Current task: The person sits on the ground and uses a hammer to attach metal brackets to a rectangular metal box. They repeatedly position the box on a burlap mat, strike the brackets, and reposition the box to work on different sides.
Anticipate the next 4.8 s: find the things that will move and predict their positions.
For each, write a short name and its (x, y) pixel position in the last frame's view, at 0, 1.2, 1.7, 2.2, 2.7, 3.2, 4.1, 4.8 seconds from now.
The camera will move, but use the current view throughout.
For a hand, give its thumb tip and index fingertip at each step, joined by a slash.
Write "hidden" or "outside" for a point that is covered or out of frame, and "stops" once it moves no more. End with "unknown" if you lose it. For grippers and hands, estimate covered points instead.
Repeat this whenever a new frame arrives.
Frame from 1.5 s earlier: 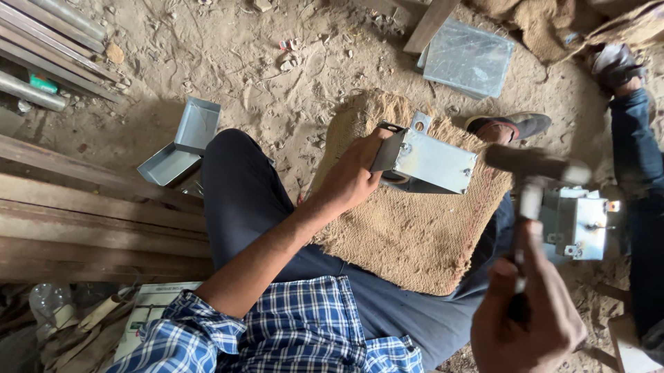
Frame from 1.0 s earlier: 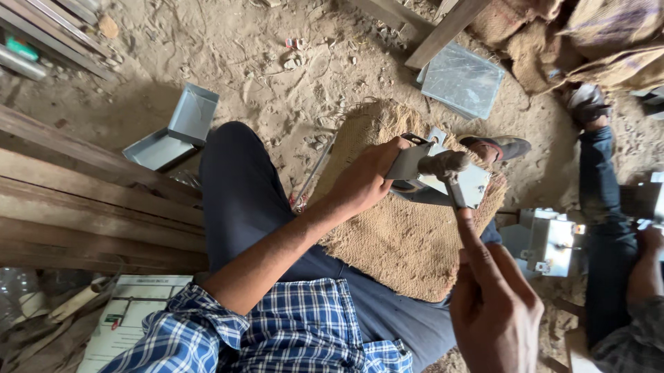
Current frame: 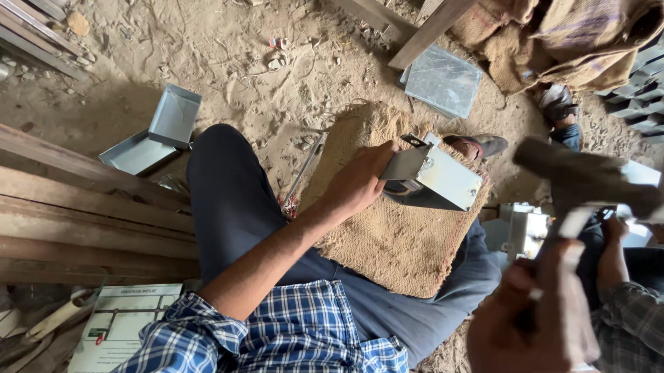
rectangular metal box with brackets: (433, 176) (414, 179) (412, 174) (416, 172) (418, 172) (422, 173) (403, 158) (367, 160)
ball-peen hammer: (569, 226) (506, 228) (586, 288) (543, 287) (517, 262) (466, 239) (512, 270) (431, 226)
left hand: (388, 177)/(395, 149) (376, 176)/(385, 153) (377, 172)/(387, 144) (377, 169)/(384, 139) (378, 166)/(385, 139) (380, 167)/(386, 146) (361, 153)/(361, 144) (363, 144)/(374, 123)
right hand: (522, 271)/(541, 239) (500, 277)/(520, 247) (525, 308)/(564, 280) (512, 315)/(532, 296) (495, 301)/(521, 276) (457, 287)/(476, 258) (481, 301)/(512, 285) (413, 254)/(438, 234)

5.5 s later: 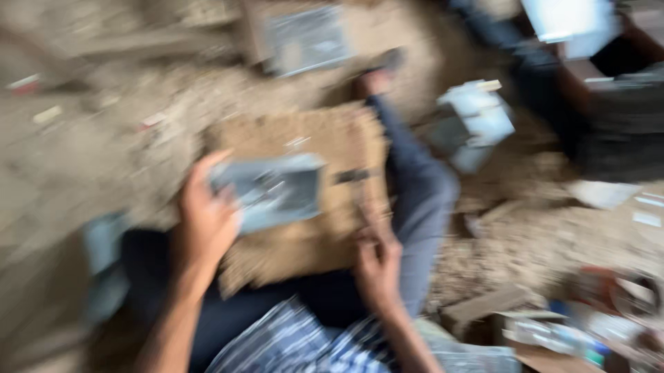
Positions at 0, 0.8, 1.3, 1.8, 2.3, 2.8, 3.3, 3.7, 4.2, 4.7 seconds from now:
rectangular metal box with brackets: (266, 192) (278, 149) (275, 149) (284, 143) (278, 139) (277, 143) (266, 148) (265, 154) (259, 154) (252, 147)
ball-peen hammer: (360, 199) (302, 195) (305, 195) (303, 193) (298, 185) (325, 199) (362, 184) (374, 155) (377, 162) (382, 137)
left hand: (228, 186)/(223, 148) (277, 136)/(274, 101) (277, 142)/(278, 107) (285, 146)/(288, 110) (284, 140)/(287, 107) (278, 123)/(284, 93) (256, 122)/(261, 91) (239, 117)/(251, 97) (238, 113)/(246, 90) (212, 135)/(213, 100)
right hand: (363, 235)/(363, 217) (330, 233)/(316, 205) (348, 238)/(318, 199) (340, 235)/(310, 194) (344, 237)/(312, 189) (362, 236)/(340, 203) (384, 212)/(377, 178) (386, 202)/(383, 167) (385, 209)/(387, 177) (388, 198)/(379, 155)

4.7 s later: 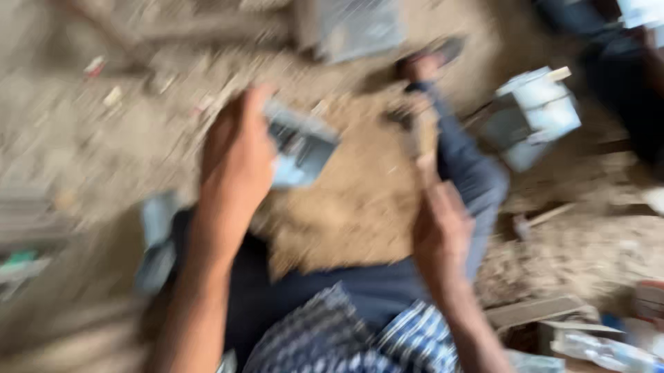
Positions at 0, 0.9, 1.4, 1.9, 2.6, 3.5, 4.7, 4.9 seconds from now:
rectangular metal box with brackets: (294, 143) (241, 143) (257, 175) (308, 159) (298, 165) (293, 169) (229, 189) (230, 190)
ball-peen hammer: (423, 140) (376, 182) (373, 183) (402, 189) (376, 182) (343, 161) (389, 192) (388, 192)
left hand: (256, 129)/(261, 95) (260, 191)/(237, 116) (262, 203)/(240, 121) (335, 206)/(283, 114) (327, 212)/(271, 124) (323, 210)/(271, 124) (193, 241)/(182, 163) (194, 240)/(184, 162)
right hand: (424, 202)/(419, 157) (384, 226)/(390, 183) (380, 222)/(388, 181) (411, 229)/(415, 193) (397, 233)/(389, 197) (375, 216)/(374, 172) (396, 226)/(397, 194) (396, 227)/(397, 194)

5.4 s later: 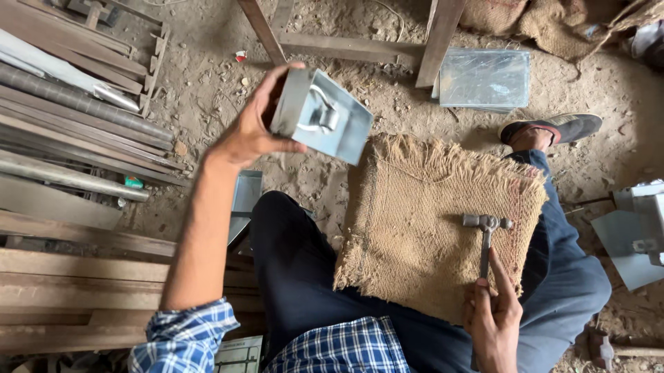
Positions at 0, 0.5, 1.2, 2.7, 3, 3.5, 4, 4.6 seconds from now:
rectangular metal box with brackets: (323, 115) (374, 140) (373, 138) (338, 126) (308, 109) (356, 164) (362, 167) (365, 168)
ball-peen hammer: (486, 247) (482, 248) (420, 156) (424, 186) (427, 185) (462, 202) (419, 225) (495, 195)
left hand: (303, 156)/(304, 72) (357, 172)/(394, 114) (357, 171)/(381, 110) (335, 157)/(344, 93) (302, 150)/(294, 66) (365, 216)/(349, 119) (369, 217)/(353, 123) (370, 218)/(354, 124)
right hand: (480, 284)/(492, 253) (477, 289)/(490, 256) (422, 203)/(426, 172) (423, 223)/(431, 193) (428, 220)/(435, 191) (462, 255)/(475, 220) (434, 281)/(437, 245) (474, 249)/(493, 210)

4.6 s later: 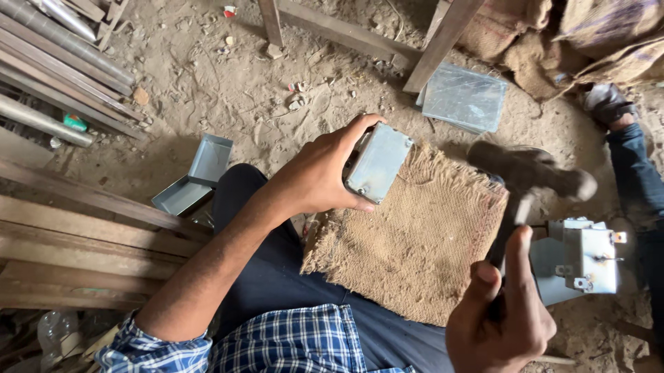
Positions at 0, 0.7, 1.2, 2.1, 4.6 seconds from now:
rectangular metal box with brackets: (379, 163) (375, 163) (373, 159) (328, 123) (299, 111)
ball-peen hammer: (516, 212) (463, 191) (461, 231) (455, 227) (461, 230)
left hand: (373, 214)/(376, 115) (374, 212)/(375, 115) (340, 190)/(334, 172) (278, 111)/(285, 108) (291, 167)/(284, 140)
right hand: (485, 261)/(510, 227) (450, 244)/(470, 207) (447, 263)/(466, 237) (444, 256)/(462, 230) (448, 264)/(466, 233)

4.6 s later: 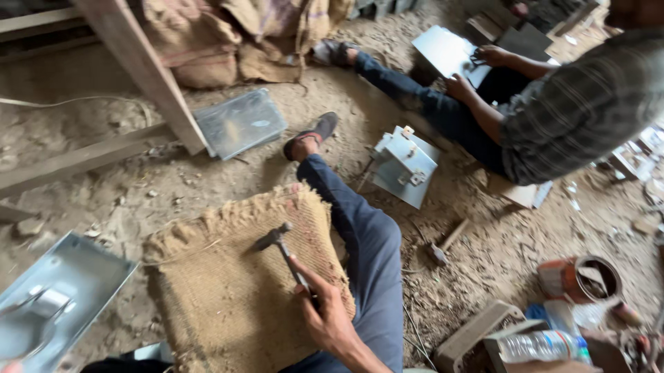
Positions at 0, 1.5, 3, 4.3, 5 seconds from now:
rectangular metal box with brackets: (54, 303) (169, 287) (185, 294) (181, 297) (189, 296)
ball-peen hammer: (287, 257) (258, 273) (233, 288) (260, 267) (284, 257)
left hand: (104, 352)/(65, 342) (153, 334)/(128, 327) (187, 336)/(146, 337) (174, 340)/(141, 339) (180, 338)/(146, 338)
right hand: (301, 291)/(292, 256) (278, 308)/(262, 291) (277, 306)/(257, 297) (294, 296)/(277, 286) (309, 285)/(296, 272)

